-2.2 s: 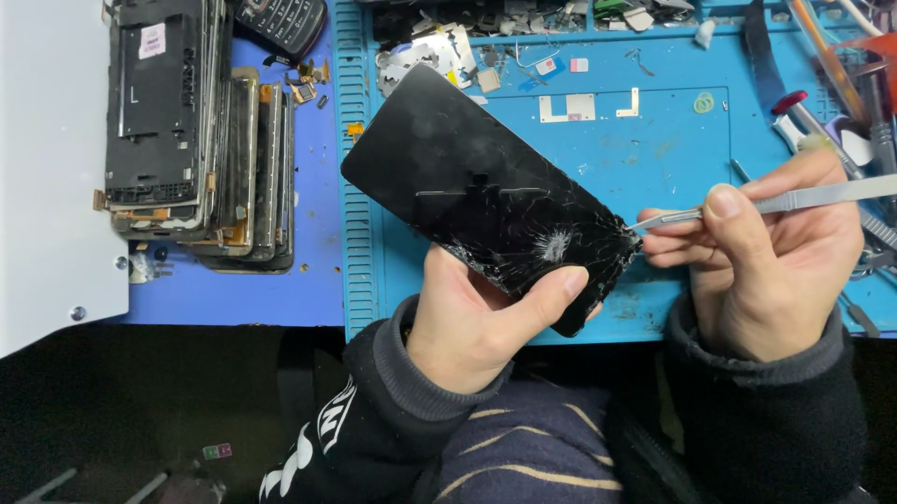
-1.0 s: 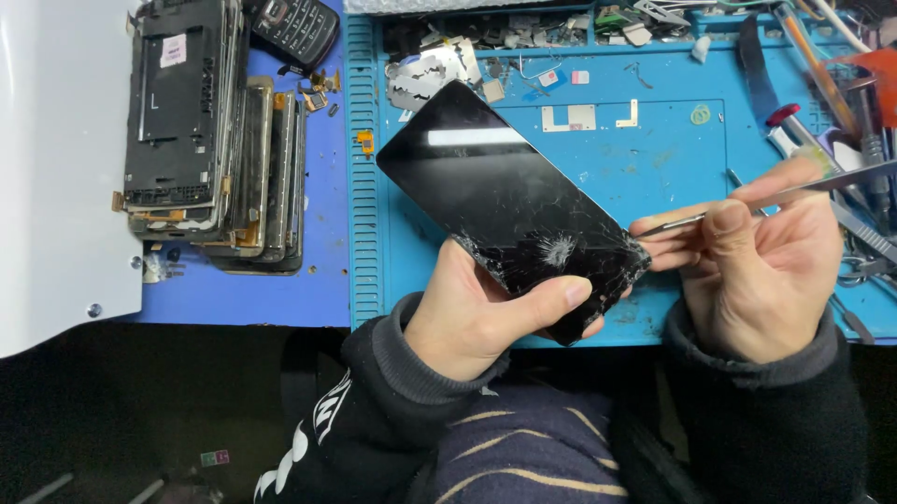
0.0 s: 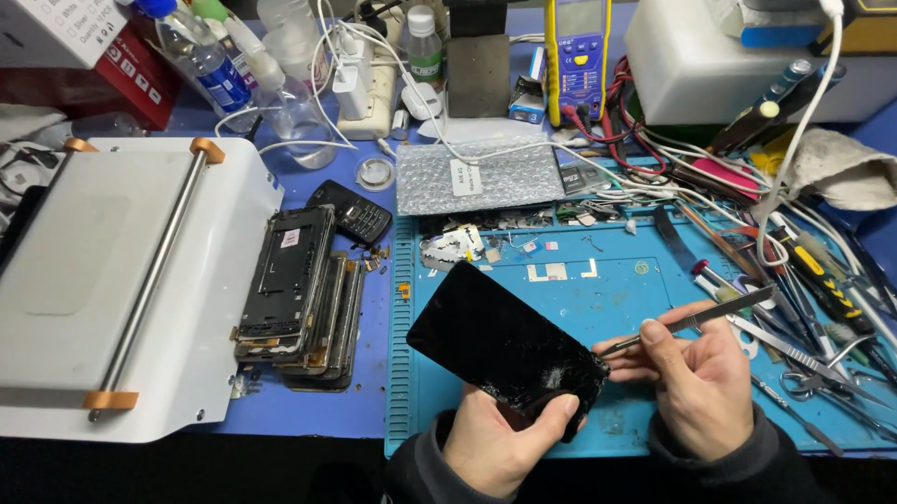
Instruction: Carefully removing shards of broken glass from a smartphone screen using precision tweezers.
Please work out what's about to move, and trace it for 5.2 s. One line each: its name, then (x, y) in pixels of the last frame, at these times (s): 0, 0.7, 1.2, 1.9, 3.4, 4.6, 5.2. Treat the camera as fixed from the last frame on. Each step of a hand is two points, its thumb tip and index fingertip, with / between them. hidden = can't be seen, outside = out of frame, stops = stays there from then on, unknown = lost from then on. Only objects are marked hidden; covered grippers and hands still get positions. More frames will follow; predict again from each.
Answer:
black smartphone with cracked screen: (507, 349) (493, 338) (489, 336) (495, 334) (503, 343) (483, 337) (485, 340)
silver precision tweezers: (688, 322) (709, 319) (689, 335) (684, 335) (615, 389) (641, 418) (629, 415)
left hand: (573, 405)/(576, 387) (553, 382)/(560, 367) (555, 389)/(555, 359) (560, 395)/(562, 373) (568, 397)/(566, 379) (544, 369)/(546, 348) (546, 374)/(551, 354)
right hand: (652, 324)/(652, 319) (678, 314)/(684, 309) (656, 322)/(675, 321) (654, 321)/(669, 323) (593, 353)/(601, 343) (619, 391)/(622, 350) (606, 396)/(619, 365)

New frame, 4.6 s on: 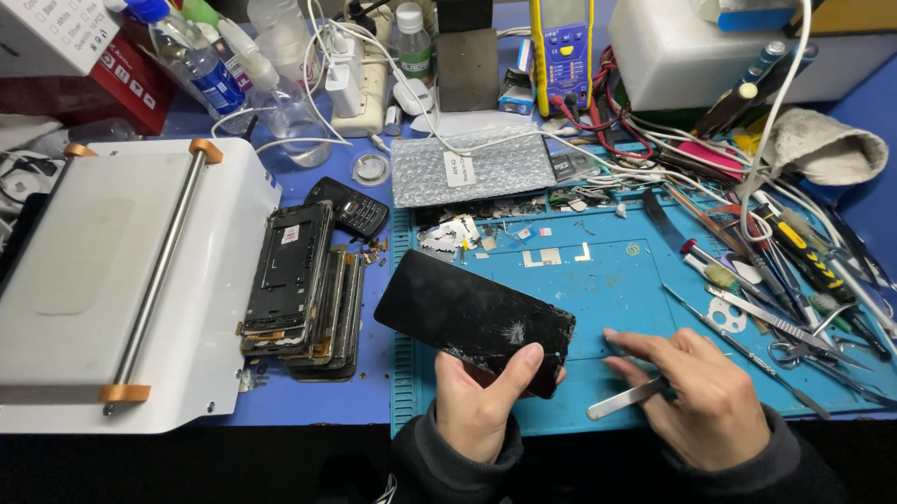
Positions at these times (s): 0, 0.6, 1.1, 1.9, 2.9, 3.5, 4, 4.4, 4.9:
black smartphone with cracked screen: (475, 322) (477, 324) (477, 319) (488, 324) (482, 319) (492, 344) (488, 353) stops
silver precision tweezers: (634, 396) (621, 393) (735, 386) (659, 317) (656, 320) (653, 324) (647, 329) (651, 332) (643, 332)
left hand: (535, 349)/(537, 329) (537, 354)/(541, 335) (537, 347)/(540, 329) (545, 364)/(536, 323) (553, 366)/(537, 327) (555, 375)/(529, 317) (555, 376)/(540, 325) (555, 381)/(542, 327) (550, 381)/(538, 322)
right hand: (611, 372)/(613, 331) (599, 376)/(609, 345) (675, 345)/(655, 329) (631, 316)/(644, 311) (632, 317)/(645, 311) (619, 315)/(646, 320) (612, 321)/(635, 329) (612, 323)/(634, 331) (606, 329)/(626, 330)

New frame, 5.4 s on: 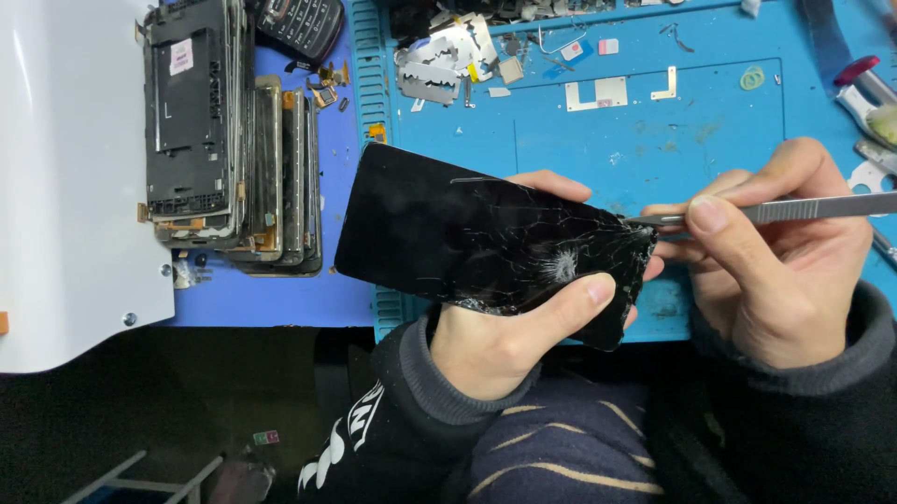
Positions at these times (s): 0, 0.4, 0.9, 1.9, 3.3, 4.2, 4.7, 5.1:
black smartphone with cracked screen: (495, 242) (501, 244) (492, 233) (505, 237) (507, 256) (486, 224) (490, 227) (501, 227)
silver precision tweezers: (775, 211) (778, 213) (795, 209) (787, 191) (829, 216) (796, 197) (784, 184) (786, 202)
left hand: (600, 287)/(583, 193) (603, 288)/(575, 203) (592, 281)/(568, 186) (605, 303)/(588, 214) (621, 304)/(591, 185) (598, 272)/(582, 172) (609, 278)/(598, 184) (594, 283)/(591, 189)
right hand: (708, 202)/(743, 210) (715, 205)/(751, 224) (733, 191)/(770, 201) (707, 206)/(734, 204) (707, 220)/(735, 201) (710, 183)/(753, 179) (708, 180)/(743, 179) (710, 193)/(754, 186)

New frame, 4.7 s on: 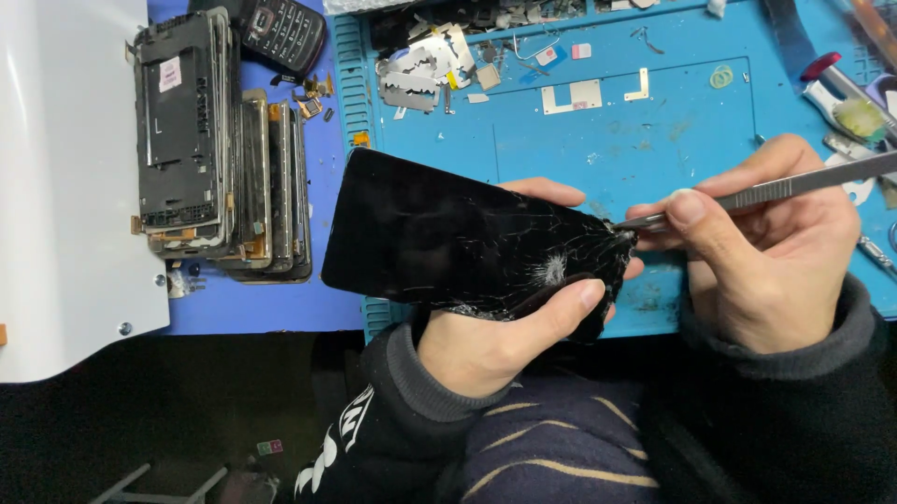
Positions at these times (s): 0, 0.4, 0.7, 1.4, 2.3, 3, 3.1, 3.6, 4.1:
black smartphone with cracked screen: (476, 244) (487, 243) (487, 240) (475, 241) (473, 241) (476, 241) (476, 239) (478, 246) (498, 251)
silver precision tweezers: (757, 195) (760, 212) (756, 218) (758, 227) (750, 244) (743, 294) (745, 295) (801, 237) (812, 302)
left hand: (593, 290)/(578, 199) (577, 296)/(573, 204) (584, 295)/(575, 205) (573, 282)/(554, 176) (571, 289)/(554, 189) (583, 299)/(576, 219) (582, 299)/(565, 201) (581, 305)/(554, 187) (605, 322)/(615, 288)
right hand: (685, 193)/(719, 191) (688, 204)/(729, 197) (687, 205)/(731, 208) (687, 207)/(741, 203) (674, 221)/(724, 208) (657, 238)/(704, 236) (653, 243)/(695, 241) (763, 206)/(767, 206) (688, 250)/(671, 201)

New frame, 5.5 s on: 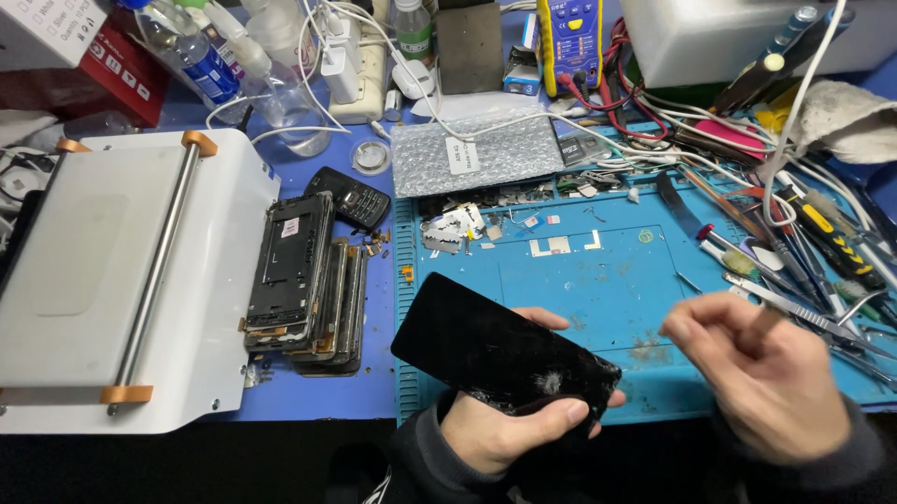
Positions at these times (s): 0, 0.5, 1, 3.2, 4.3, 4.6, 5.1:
black smartphone with cracked screen: (506, 354) (484, 332) (469, 316) (475, 331) (490, 335) (491, 327) (493, 325)
silver precision tweezers: hidden outside hidden (763, 431) (662, 286) (644, 283) (648, 289)
left hand: (576, 408)/(563, 324) (558, 374)/(533, 295) (512, 351)/(501, 287) (541, 358)/(536, 303) (547, 349)/(542, 303) (548, 344)/(545, 306) (550, 342)/(544, 307)
right hand: (682, 334)/(673, 330) outside outside (874, 424)/(801, 417) (644, 285)/(662, 275) (632, 284)/(640, 275) (632, 284)/(638, 273)

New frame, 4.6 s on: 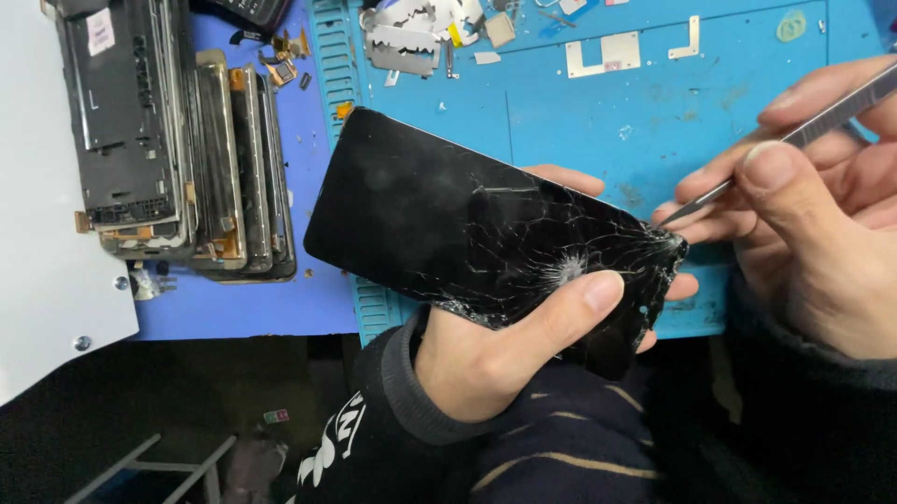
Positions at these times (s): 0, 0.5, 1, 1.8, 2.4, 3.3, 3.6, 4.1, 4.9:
black smartphone with cracked screen: (493, 235) (496, 227) (487, 230) (486, 229) (482, 251) (506, 232) (495, 228) (490, 231) (494, 224)
silver precision tweezers: (796, 139) (792, 146) (795, 151) (803, 174) (804, 193) (800, 168) (798, 161) (796, 158) (796, 153)
left hand: (599, 284)/(596, 192) (601, 277)/(592, 190) (622, 285)/(602, 194) (613, 273)/(588, 191) (617, 278)/(592, 198) (586, 274)/(580, 178) (595, 279)/(570, 187) (611, 284)/(582, 199) (606, 277)/(590, 188)
right hand: (774, 143)/(789, 118) (769, 139)/(775, 108) (757, 142)/(768, 115) (765, 160)/(784, 137) (765, 176)/(771, 166) (773, 165)/(781, 142) (768, 159)/(787, 140) (759, 151)/(785, 129) (747, 150)/(774, 121)

